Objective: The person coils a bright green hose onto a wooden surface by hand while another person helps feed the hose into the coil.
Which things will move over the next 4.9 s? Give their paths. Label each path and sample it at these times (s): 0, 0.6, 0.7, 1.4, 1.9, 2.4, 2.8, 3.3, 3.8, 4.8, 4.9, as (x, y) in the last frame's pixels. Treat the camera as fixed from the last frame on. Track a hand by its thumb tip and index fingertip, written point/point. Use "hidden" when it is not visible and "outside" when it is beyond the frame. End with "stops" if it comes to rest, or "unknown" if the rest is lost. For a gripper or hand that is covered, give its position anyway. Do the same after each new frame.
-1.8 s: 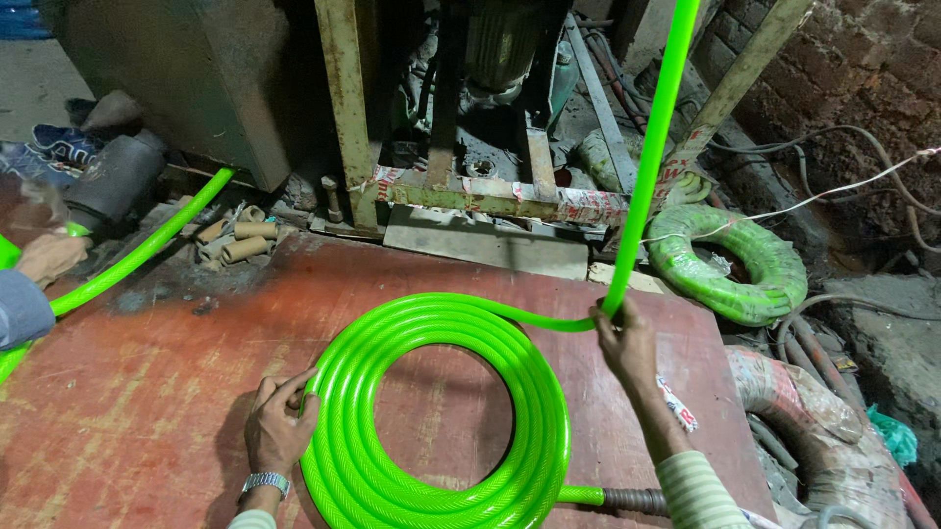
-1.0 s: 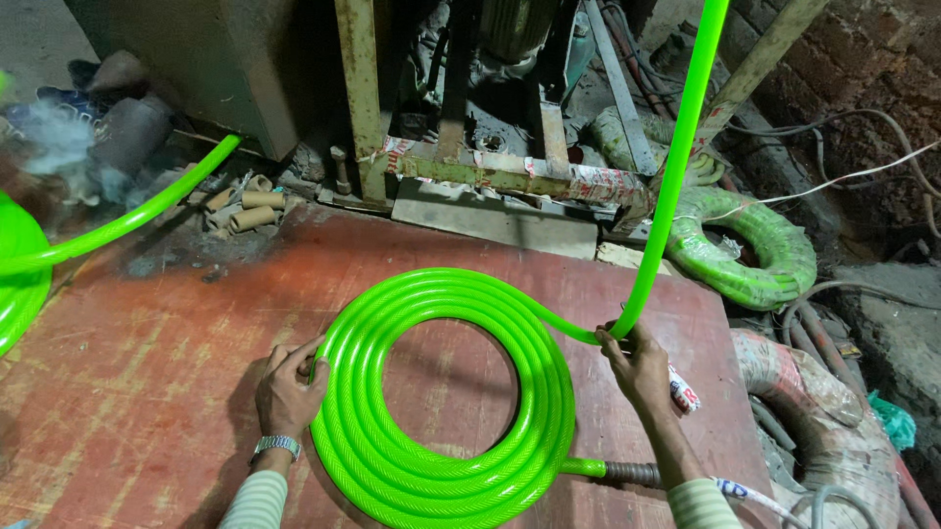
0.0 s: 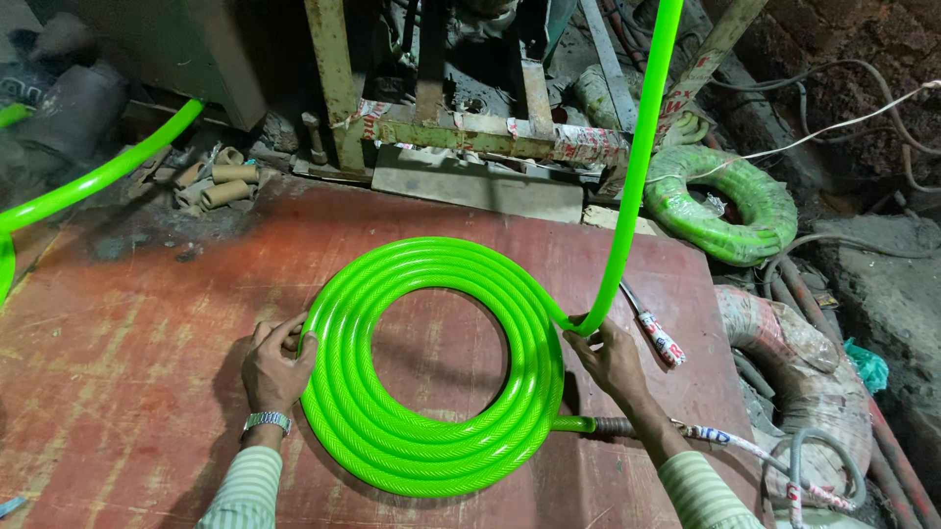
left hand: (311, 340)/(304, 316) (310, 337)/(304, 315) (310, 337)/(303, 316) (309, 336)/(304, 313) (309, 355)/(301, 332) (334, 344)/(333, 322) (508, 346)/(492, 294) (482, 349)/(481, 333) (448, 335)/(441, 299) (415, 358)/(422, 343) (414, 346)/(417, 366)
right hand: (565, 334)/(574, 319) (572, 356)/(567, 332) (573, 358)/(567, 332) (584, 381)/(578, 346) (569, 408)/(559, 372) (574, 423)/(562, 363) (569, 420)/(553, 368) (549, 357)/(567, 323) (566, 351)/(571, 319) (556, 378)/(575, 347) (552, 384)/(575, 354)

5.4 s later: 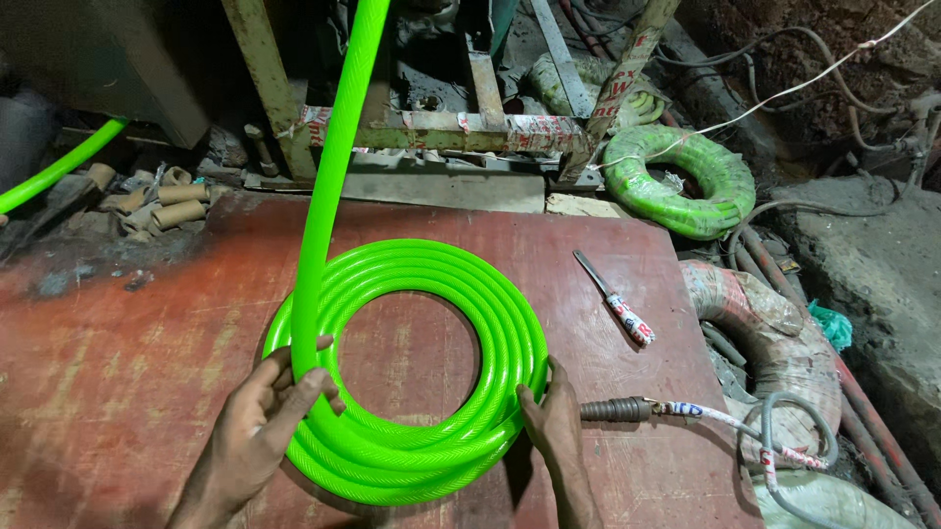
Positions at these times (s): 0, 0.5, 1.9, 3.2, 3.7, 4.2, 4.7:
bright green hose: (419, 266) (415, 267) (411, 270) (414, 270) (405, 270) (399, 269) (384, 264)
left hand: (320, 382)/(329, 343) (315, 375)/(318, 344) (275, 394)/(286, 374) (280, 393)/(256, 359) (271, 379)/(266, 374) (270, 382)/(257, 335) (269, 385)/(273, 341)
right hand: (523, 387)/(552, 356) (523, 394)/(553, 359) (525, 404)/(552, 368) (520, 413)/(553, 367) (499, 383)/(518, 351) (433, 234)/(445, 211) (398, 42)/(451, 13)

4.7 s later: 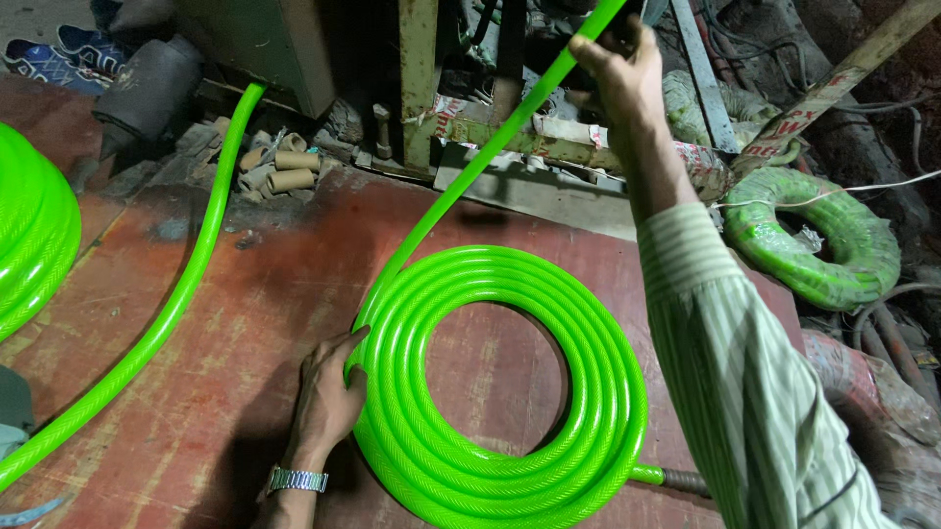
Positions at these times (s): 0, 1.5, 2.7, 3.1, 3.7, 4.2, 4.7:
right hand: (574, 42)/(632, 17) (702, 164)/(699, 170) (665, 245)/(664, 240) (635, 265)/(636, 259) (617, 281)/(624, 278) (637, 291)/(657, 274) (665, 308)/(682, 291)

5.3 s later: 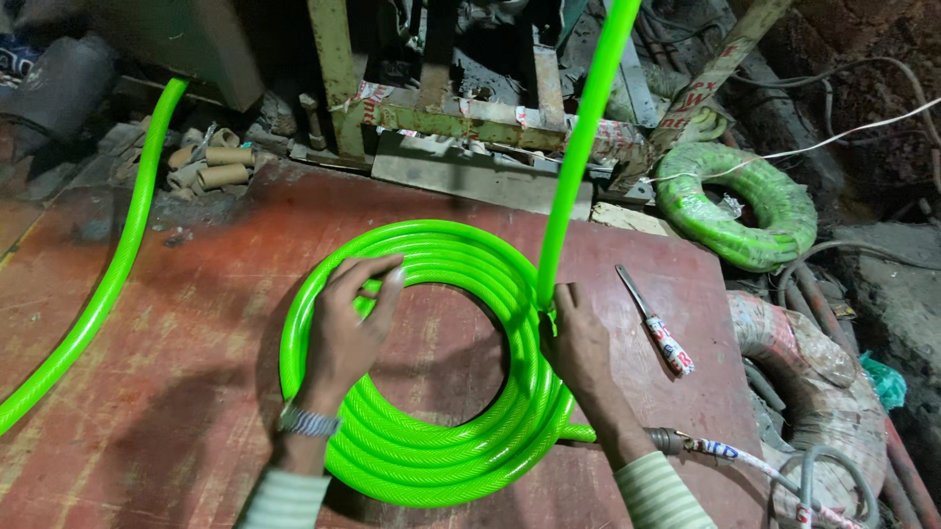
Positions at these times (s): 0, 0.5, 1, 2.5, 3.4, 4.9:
bright green hose: (447, 254) (417, 250) (439, 255) (427, 256) (434, 256) (436, 259)
left hand: (400, 277)/(404, 257) (556, 196)/(513, 150) (541, 240)/(535, 230) (558, 378)/(543, 342) (477, 377)/(471, 377) (395, 317)/(392, 318)
right hand: (542, 318)/(552, 302) (528, 330)/(520, 309) (571, 329)/(582, 305) (567, 328)/(567, 310) (553, 327)/(572, 307) (420, 407)/(426, 384)

